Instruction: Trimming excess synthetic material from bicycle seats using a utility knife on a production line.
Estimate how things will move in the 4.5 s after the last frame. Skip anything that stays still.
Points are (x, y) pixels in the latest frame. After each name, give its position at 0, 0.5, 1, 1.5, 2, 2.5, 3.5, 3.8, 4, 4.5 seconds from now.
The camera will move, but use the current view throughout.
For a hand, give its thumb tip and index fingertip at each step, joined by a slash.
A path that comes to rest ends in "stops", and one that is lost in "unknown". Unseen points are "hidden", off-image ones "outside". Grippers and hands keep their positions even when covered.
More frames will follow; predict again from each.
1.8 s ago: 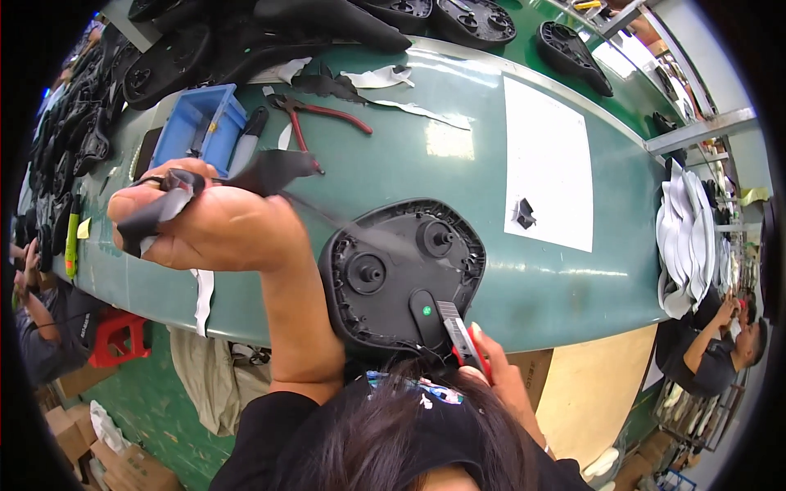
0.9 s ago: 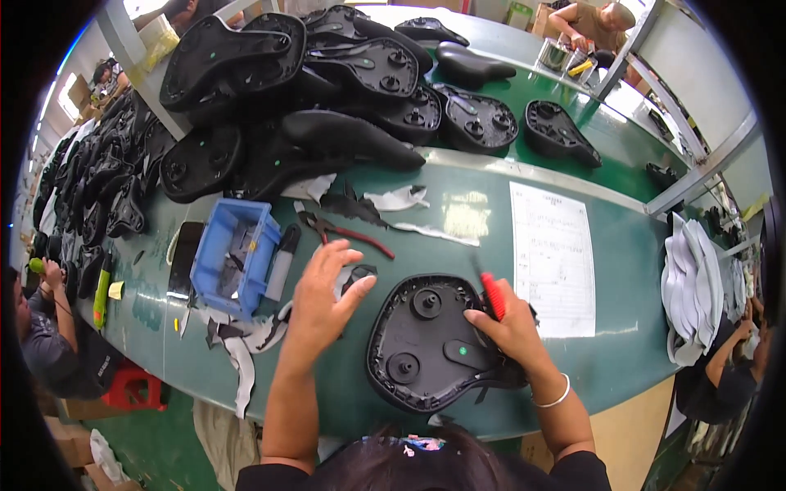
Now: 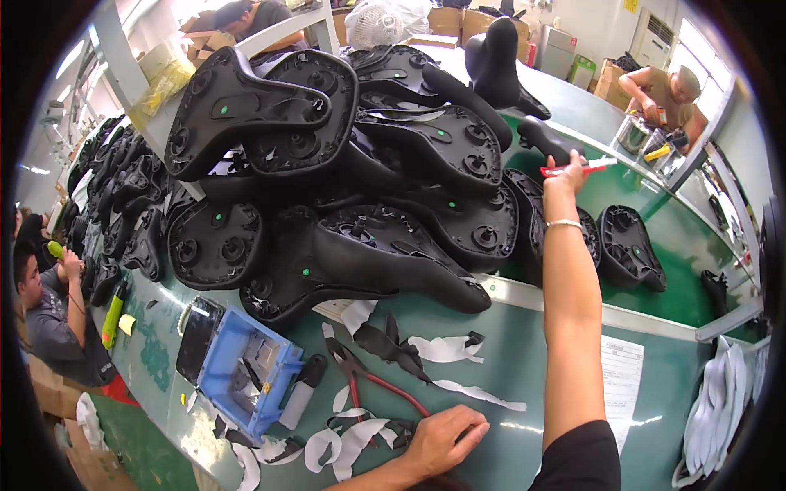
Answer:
red utility knife: (575, 168) outside (630, 274) (638, 284) (544, 483) outside outside outside outside outside
black bicycle seat: (549, 140) (487, 412) (482, 429) (482, 431) (422, 469) (399, 488) (396, 487) outside outside (405, 481)
black bicycle seat: (629, 248) (629, 248) (629, 248) (637, 254) (579, 422) stops
black and white trim strip: hidden hidden hidden hidden hidden hidden outside outside outside (429, 473)
left hand: (485, 427)/(480, 424) (435, 382)/(451, 358) (451, 409)/(452, 393) (443, 426)/(445, 396) (405, 441)/(416, 423) (392, 473)/(388, 456) outside/(445, 490) outside outside (429, 473)/(425, 466)
right hand: (573, 147)/(578, 153) outside/(480, 490) (619, 259)/(620, 259) (630, 270)/(629, 272) outside/(551, 476) outside outside outside outside outside

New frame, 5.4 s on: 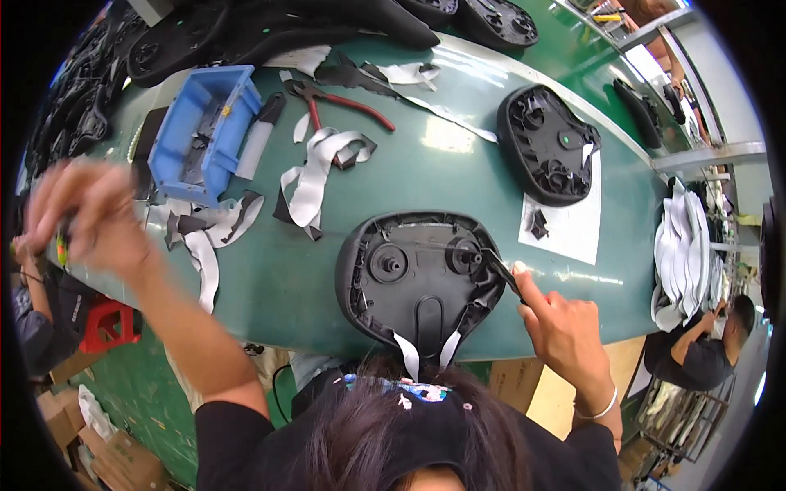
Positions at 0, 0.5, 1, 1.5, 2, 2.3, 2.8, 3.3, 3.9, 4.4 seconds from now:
red utility knife: (508, 277) (512, 299) (512, 297) (516, 213) (466, 290) (522, 312) (602, 192) (516, 204) (465, 302) (506, 193)
black bicycle seat: (420, 282) (424, 289) (410, 288) (384, 224) (391, 225) (396, 249) outside hidden hidden hidden
black bicycle seat: (548, 144) (548, 144) (548, 144) (548, 144) (548, 144) (548, 144) (550, 147) (406, 222) (377, 242) (389, 277)
black and white trim strip: (74, 227) (509, 197) (342, 96) hidden hidden hidden hidden hidden hidden hidden
left hand: (41, 194)/(53, 257) (512, 114)/(499, 141) (321, 62)/(333, 94) (423, 306)/(425, 289) (428, 270)/(433, 262) (421, 193)/(406, 178) (403, 20)/(403, 38) (403, 147)/(397, 158) (348, 164)/(346, 164) (313, 233)/(281, 211)
right hand: (526, 308)/(514, 266) (524, 334)/(523, 293) (482, 314)/(529, 265) (507, 226)/(529, 187) (477, 307)/(447, 279) (514, 331)/(516, 288) (583, 190)/(593, 183) (504, 232)/(516, 196) (459, 324)/(476, 283) (484, 223)/(496, 185)

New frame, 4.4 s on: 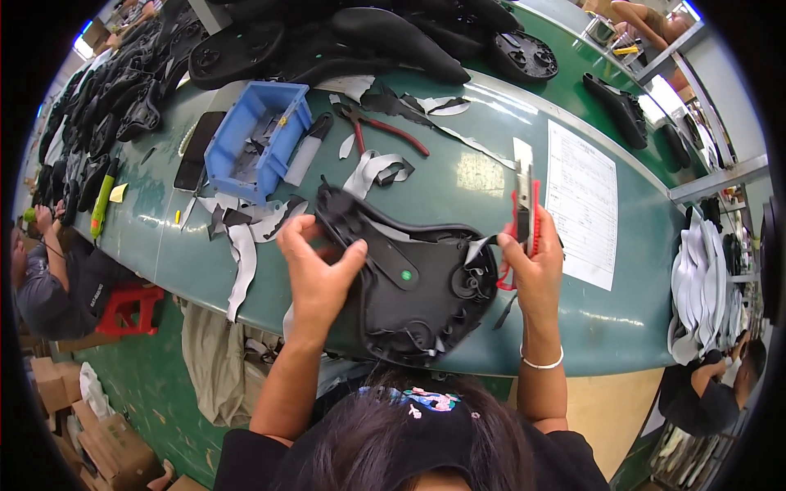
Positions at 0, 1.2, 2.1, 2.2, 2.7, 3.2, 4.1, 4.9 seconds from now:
red utility knife: (523, 211) (500, 257) (519, 273) (516, 270) (504, 341) (603, 196) (593, 167) (525, 254)
black bicycle seat: (415, 282) (426, 243) (442, 296) (444, 294) (443, 294) (451, 221) outside hidden
black bicycle seat: (617, 108) (617, 108) (617, 108) (617, 108) (617, 108) (617, 108) (612, 80) (445, 210)
black and white trim strip: (481, 248) (443, 163) (458, 235) (453, 262) (304, 90) hidden hidden hidden
left hand: (350, 236)/(323, 214) (448, 159)/(429, 162) (461, 240)/(450, 226) (498, 261)/(491, 256) (299, 69)/(313, 70) (444, 171)/(434, 149) (468, 172)/(468, 182) (453, 157)/(438, 161)
right hand: (503, 237)/(515, 204) (502, 287)/(510, 247) (535, 299)/(527, 258) (528, 294)/(521, 253) (498, 364)/(519, 327) (587, 203)/(594, 197) (585, 167)/(581, 163) (524, 281)/(511, 241)

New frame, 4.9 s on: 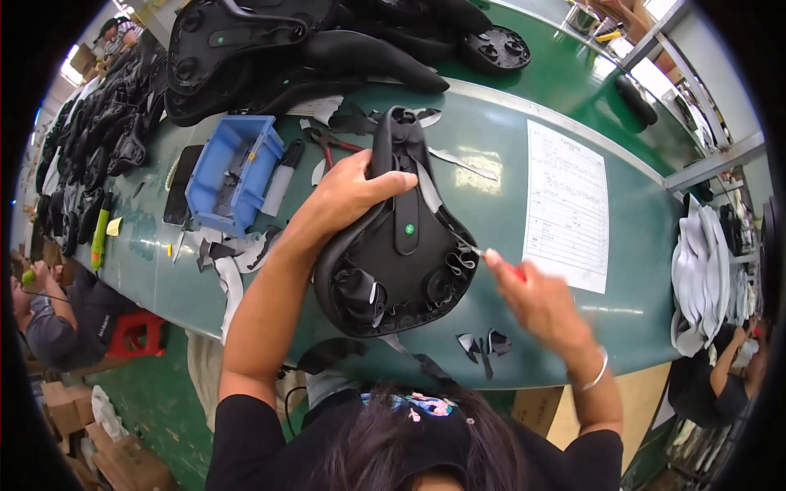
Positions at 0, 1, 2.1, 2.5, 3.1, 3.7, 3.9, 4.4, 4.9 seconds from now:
red utility knife: (506, 266) (489, 275) (485, 256) (478, 274) (488, 315) (511, 323) (569, 273) (598, 118) (589, 76)
black bicycle seat: (395, 245) (375, 330) (387, 272) (387, 316) (369, 330) (394, 326) (384, 90) hidden hidden
black bicycle seat: (635, 101) (635, 101) (635, 101) (635, 101) (635, 101) (635, 101) (635, 101) (635, 101) (589, 59)
black and white trim strip: hidden (451, 276) (379, 215) (198, 285) (386, 176) hidden hidden hidden hidden
left hand: (414, 179)/(404, 181) (441, 268)/(435, 258) (323, 169)/(378, 170) (136, 242)/(179, 270) (377, 101)/(379, 139) (387, 262)/(388, 247) (324, 78)/(339, 93) (473, 176)/(466, 173) (473, 174)/(464, 178)
right hand: (507, 294)/(488, 255) (477, 309)/(507, 254) (509, 276)/(494, 242) (508, 307)/(481, 273) (501, 346)/(494, 299) (497, 334)/(510, 313) (554, 283)/(566, 267) (588, 111)/(595, 107) (583, 65)/(591, 68)

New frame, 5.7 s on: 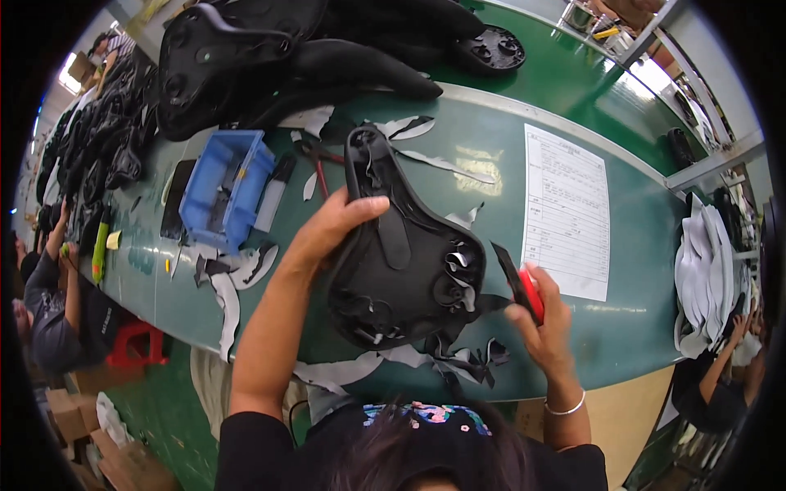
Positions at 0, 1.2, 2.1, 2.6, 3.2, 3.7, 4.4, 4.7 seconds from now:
red utility knife: (522, 286) (519, 255) (481, 286) (487, 263) (473, 299) (480, 355) (611, 247) (639, 167)
black bicycle seat: (399, 260) (391, 310) (387, 315) (395, 320) (383, 329) (372, 343) outside outside
black and white trim strip: hidden (478, 278) (434, 282) (315, 265) (394, 255) (268, 195) hidden hidden
left hand: (386, 200)/(391, 189) (365, 280)/(335, 235) (420, 239)/(407, 234) (329, 233)/(374, 248) (387, 278)/(375, 255) (161, 162)/(188, 178) (461, 181)/(455, 199) (522, 185)/(515, 181)
right hand: (504, 307)/(528, 263) (494, 272)/(509, 244) (479, 317)/(483, 276) (505, 280)/(485, 249) (496, 326)/(483, 289) (475, 385)/(482, 346) (595, 247)/(610, 237) (633, 157)/(636, 156)

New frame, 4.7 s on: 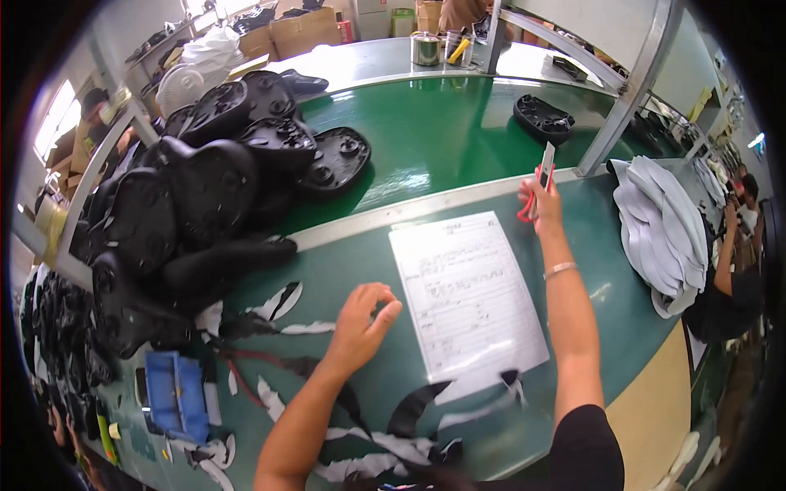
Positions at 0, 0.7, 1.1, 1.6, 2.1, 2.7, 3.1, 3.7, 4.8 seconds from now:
red utility knife: (539, 184) (533, 153) (443, 361) (398, 431) (419, 481) (370, 426) (391, 442) (377, 417) (437, 443)
black bicycle seat: (543, 118) (504, 119) (369, 369) (299, 467) outside outside outside (303, 468) outside
black and white trim strip: hidden hidden hidden hidden hidden (357, 447) (347, 443) (310, 395) (350, 418)
left hand: (399, 312)/(393, 309) (406, 312)/(393, 300) (318, 329)/(345, 324) (291, 408)/(300, 392) (277, 446)/(285, 433) (346, 456)/(320, 439) (356, 450)/(346, 448) (315, 398)/(303, 395) (350, 448)/(350, 431)
right hand: (527, 181)/(532, 173) (521, 152)/(527, 144) (438, 386)/(434, 358) (419, 441)/(388, 424) outside/(426, 466) (363, 450)/(366, 411) (417, 458)/(382, 439) (401, 444)/(384, 416) (456, 452)/(426, 432)

